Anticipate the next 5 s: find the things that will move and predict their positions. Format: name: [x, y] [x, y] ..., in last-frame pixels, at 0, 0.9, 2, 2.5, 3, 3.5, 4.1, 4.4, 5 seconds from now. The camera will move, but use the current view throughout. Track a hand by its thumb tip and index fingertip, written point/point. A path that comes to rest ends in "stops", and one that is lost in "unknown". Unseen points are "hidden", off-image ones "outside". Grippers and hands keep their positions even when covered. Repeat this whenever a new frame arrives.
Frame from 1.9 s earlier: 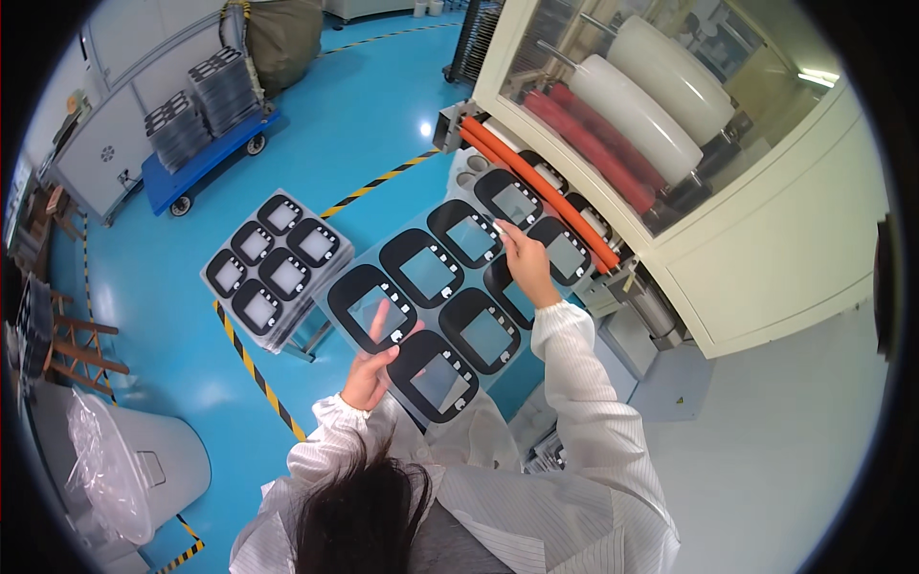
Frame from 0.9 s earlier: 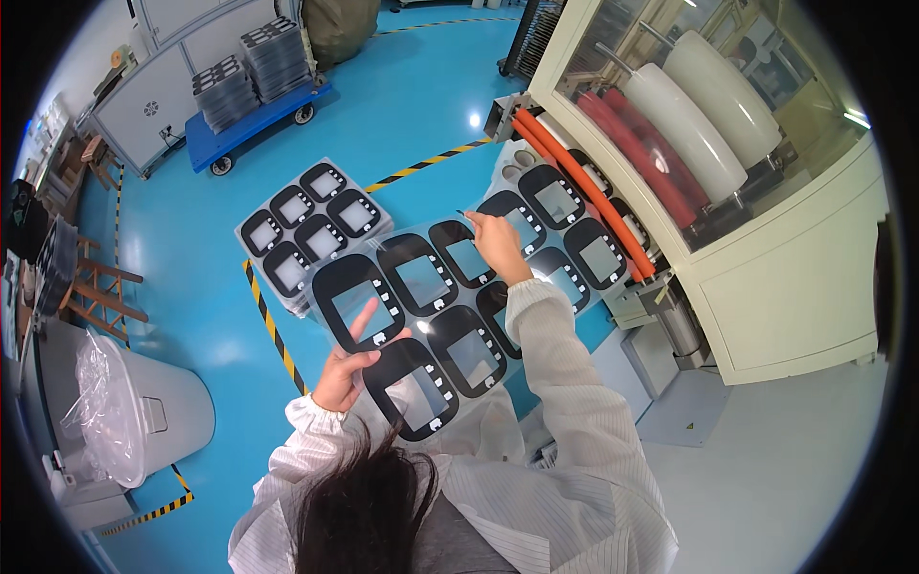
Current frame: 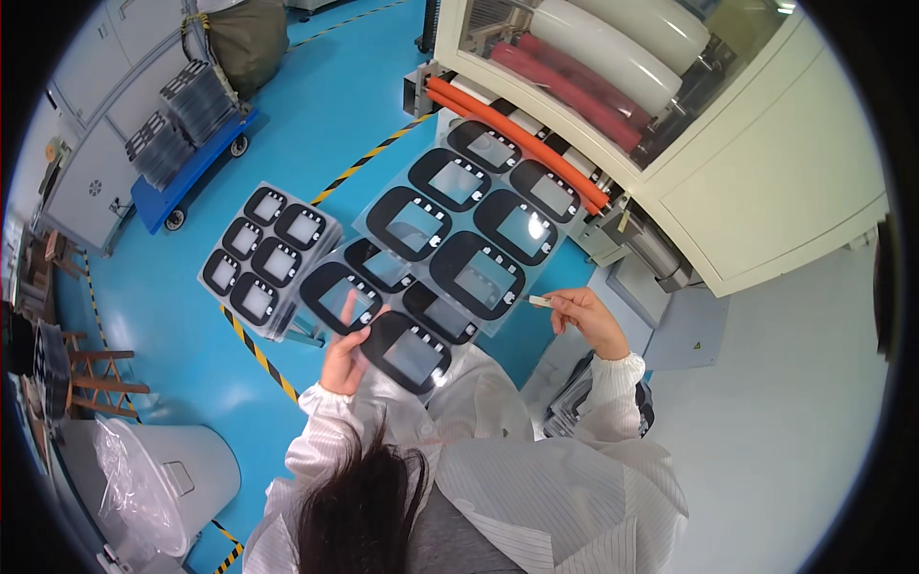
small craft knife with white handle: [540, 301] [504, 181] [561, 334] [562, 343] [545, 336] [529, 267] [452, 164] [429, 172] [471, 252]
clear sheets printed with six black frames: [409, 294] [427, 255] [392, 297] [462, 242] [459, 235] [447, 244] [420, 267] [403, 285] [379, 313]
left hand: [365, 332]/[355, 294] [389, 304]/[378, 255] [339, 342]/[342, 296] [435, 285]/[430, 258] [412, 289]/[423, 279] [399, 302]/[410, 293] [375, 330]/[371, 271] [357, 348]/[358, 286] [327, 379]/[328, 318]
right hand: [554, 298]/[539, 305] [509, 189]/[501, 174] [574, 332]/[562, 330] [582, 351]/[563, 340] [568, 345]/[547, 331] [541, 282]/[528, 263] [459, 171]/[451, 158] [440, 181]/[431, 167] [487, 265]/[473, 255]

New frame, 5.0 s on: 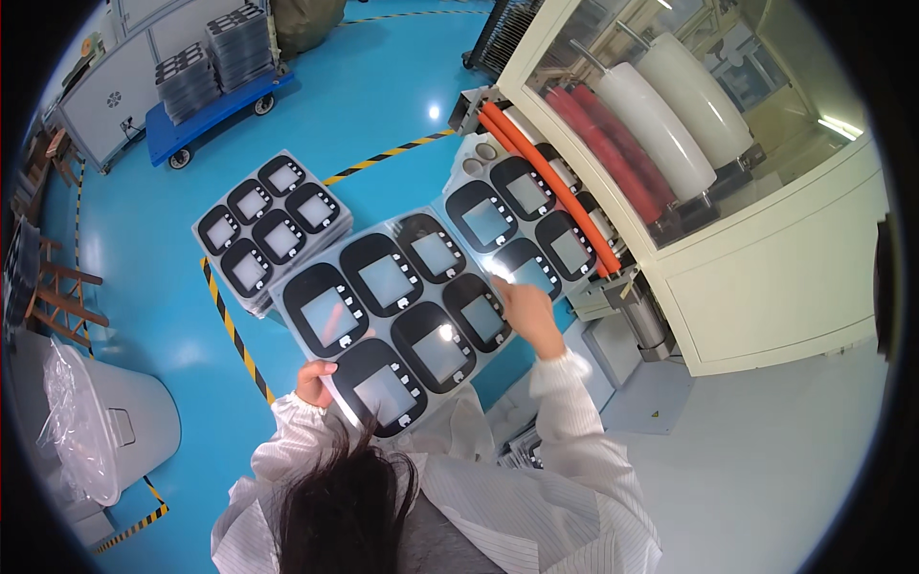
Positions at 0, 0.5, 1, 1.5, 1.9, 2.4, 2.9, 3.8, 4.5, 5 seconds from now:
small craft knife with white handle: [495, 278] [539, 375] [553, 355] [549, 236] [505, 185] [477, 192] [551, 351] [525, 322] [528, 344] [546, 247]
clear sheets printed with six black frames: [399, 316] [482, 259] [513, 242] [477, 260] [455, 274] [435, 297] [401, 301] [266, 211] [277, 219] [277, 219]
clear sheets printed with six black frames: hidden hidden hidden hidden [549, 208] [549, 208] [549, 208] [549, 208] [549, 208] [462, 271]
left hand: [330, 371]/[341, 308] [409, 307]/[427, 298] [446, 280]/[456, 272] [411, 304]/[432, 291] [389, 329]/[399, 287] [366, 350]/[380, 291] [326, 353]/[343, 301] [219, 241]/[218, 234] [313, 244]/[306, 223] [397, 310]/[404, 278]
right hand: [508, 295]/[496, 282] [557, 381]/[540, 371] [571, 369]/[557, 353] [556, 249]/[551, 231] [513, 193]/[509, 182] [485, 200]/[479, 193] [568, 360]/[559, 352] [535, 328]/[522, 327] [539, 349]/[521, 351] [554, 257]/[551, 248]

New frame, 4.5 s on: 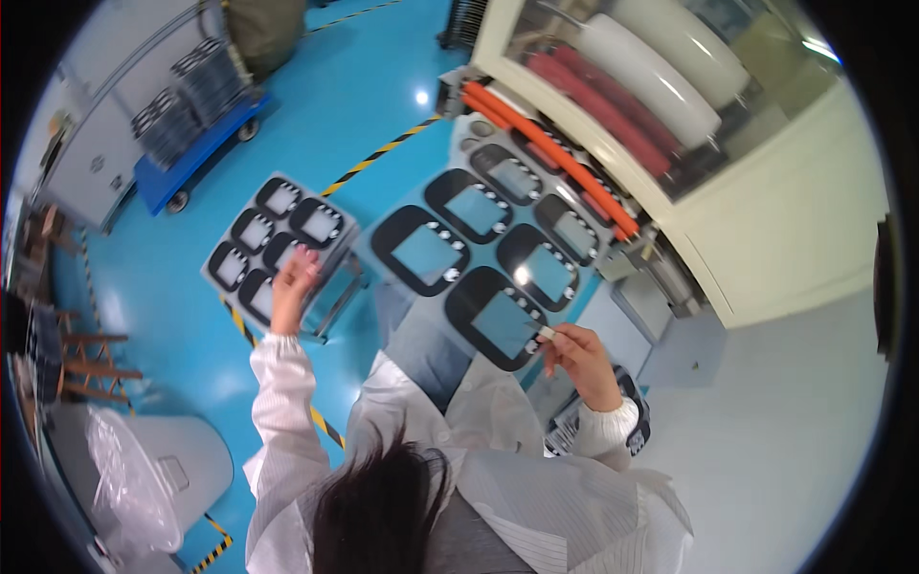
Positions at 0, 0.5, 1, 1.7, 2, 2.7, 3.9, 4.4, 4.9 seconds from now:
small craft knife with white handle: [546, 331] [549, 221] [475, 184] [456, 227] [556, 359] [562, 338] [469, 172] [456, 199] [583, 350]
clear sheets printed with six black frames: [495, 244] [463, 283] [450, 329] [418, 378] [406, 366] [528, 235] [444, 320] [433, 347] [452, 302]
left hand: [310, 268]/[299, 246] [406, 323]/[407, 285] [407, 352]/[402, 306] [359, 396]/[353, 346] [346, 395]/[344, 347] [453, 271]/[452, 249] [405, 356]/[402, 302] [380, 382]/[380, 326] [370, 355]/[372, 307]
right hand: [558, 335]/[540, 339] [559, 230]/[554, 220] [484, 192]/[475, 179] [468, 230]/[458, 225] [564, 349]/[560, 352] [578, 338]/[563, 341] [476, 181]/[469, 169] [463, 204]/[455, 197] [593, 352]/[588, 351]

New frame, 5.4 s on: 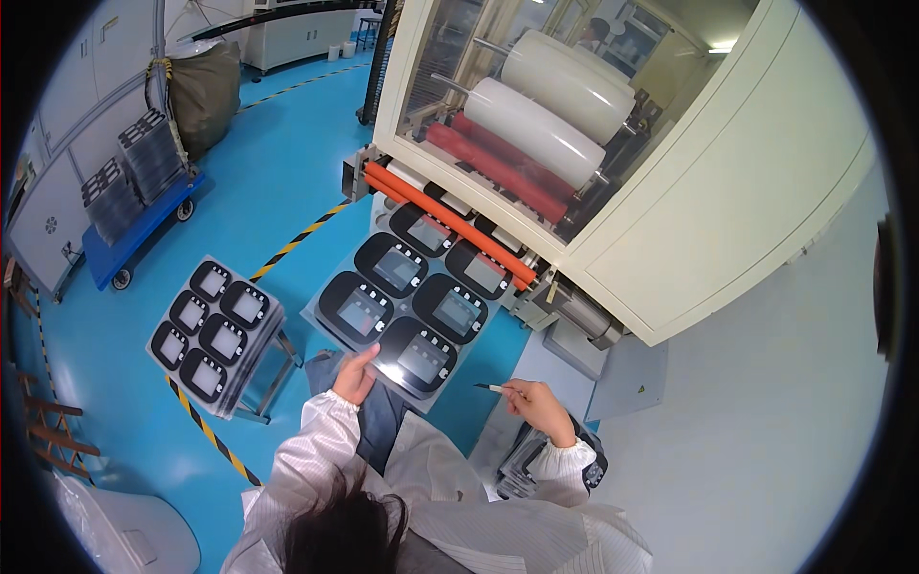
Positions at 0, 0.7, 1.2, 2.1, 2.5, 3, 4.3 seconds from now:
small craft knife with white handle: [494, 387] [488, 318] [398, 252] [445, 344] [493, 402] [495, 403] [390, 242]
clear sheets printed with six black frames: [416, 294] [392, 320] [374, 348] [345, 388] [375, 339] [417, 292] [371, 346]
left hand: [376, 347]/[381, 335] [352, 375]/[362, 364] [337, 405]/[337, 384] [305, 448]/[303, 409] [329, 391]/[332, 359] [377, 339]/[386, 333] [336, 410]/[337, 391]
right hand: [508, 393]/[503, 393] [498, 327]/[494, 330] [403, 255]/[396, 243] [461, 351]/[446, 345] [510, 405]/[504, 406] [512, 407]/[507, 407] [397, 247]/[388, 237]

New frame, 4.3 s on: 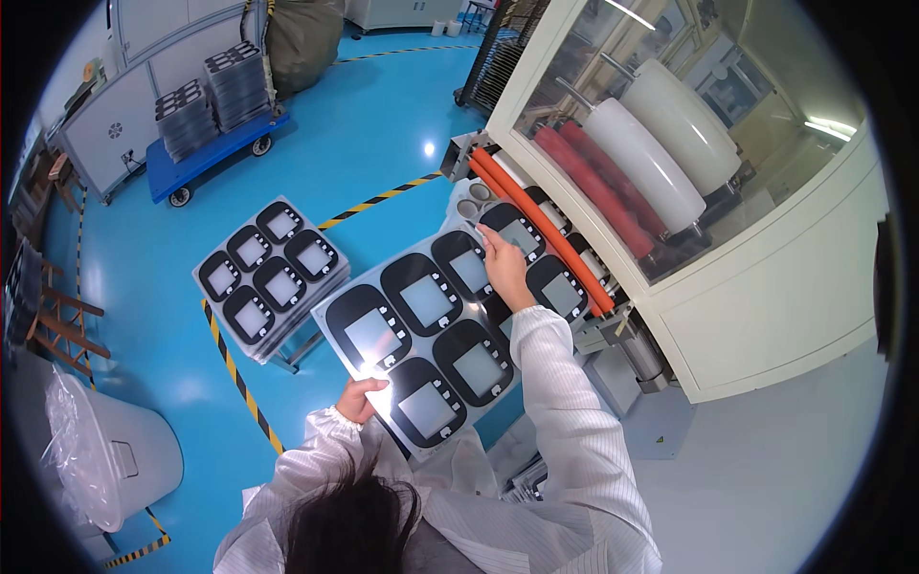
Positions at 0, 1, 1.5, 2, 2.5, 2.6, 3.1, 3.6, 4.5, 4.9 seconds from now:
small craft knife with white handle: [481, 232] [550, 411] [547, 408] [541, 398] [531, 282] [519, 265] [472, 230] [482, 286] [539, 386] [520, 372]
clear sheets printed with six black frames: [435, 330] [425, 330] [477, 296] [485, 293] [453, 316] [449, 319] [433, 331] [413, 354] [281, 272] [263, 262]
left hand: [382, 384]/[387, 365] [365, 373]/[384, 361] [440, 326]/[453, 322] [432, 337]/[442, 331] [393, 365]/[410, 352] [388, 372]/[404, 355] [375, 391]/[387, 366] [348, 406]/[367, 388] [249, 306]/[257, 297] [210, 286]/[222, 281]
right hand: [487, 239]/[480, 226] [568, 419]/[558, 416] [565, 419]/[557, 416] [556, 406]/[549, 405] [538, 293]/[533, 279] [526, 274]/[521, 258] [478, 241]/[473, 228] [495, 295]/[483, 286] [551, 391]/[542, 391] [530, 378]/[518, 383]

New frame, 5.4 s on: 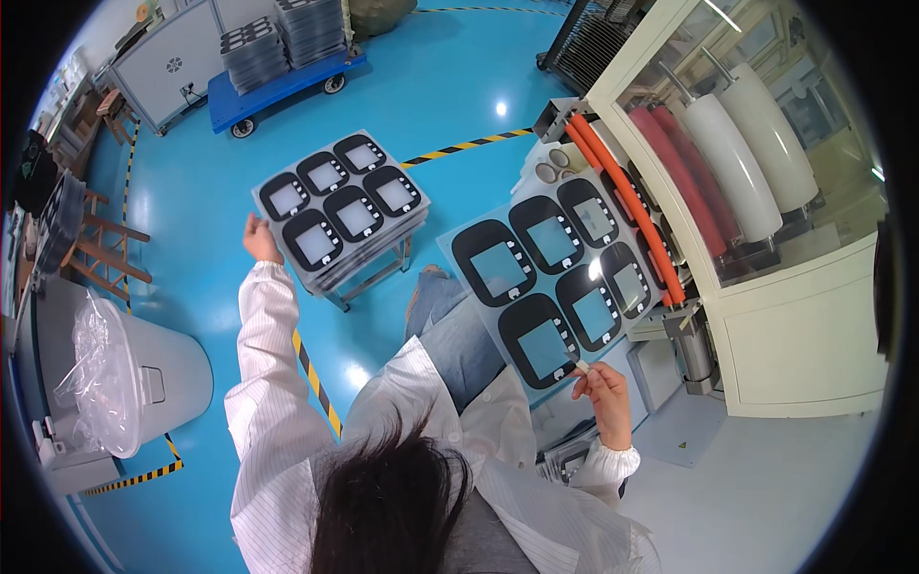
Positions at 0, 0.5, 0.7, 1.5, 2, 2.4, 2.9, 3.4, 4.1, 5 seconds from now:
small craft knife with white handle: [582, 366] [589, 331] [596, 276] [543, 245] [594, 404] [591, 401] [584, 384] [616, 270] [544, 210] [597, 397]
clear sheets printed with six black frames: [557, 276] [520, 286] [506, 297] [475, 323] [514, 290] [570, 264] [551, 272] [526, 286] [498, 309] [553, 278]
left hand: [270, 217]/[265, 213] [458, 320]/[477, 284] [451, 331]/[464, 296] [420, 355]/[431, 314] [460, 312]/[470, 280] [527, 284]/[528, 275] [503, 301]/[507, 269] [480, 318]/[483, 283] [446, 339]/[455, 300] [511, 292]/[523, 285]
right hand: [593, 371]/[580, 374] [597, 344]/[587, 343] [602, 287]/[600, 274] [551, 250]/[543, 244] [607, 413]/[598, 410] [604, 411]/[597, 405] [597, 394]/[590, 388] [621, 281]/[619, 264] [556, 220]/[550, 208] [611, 406]/[601, 397]

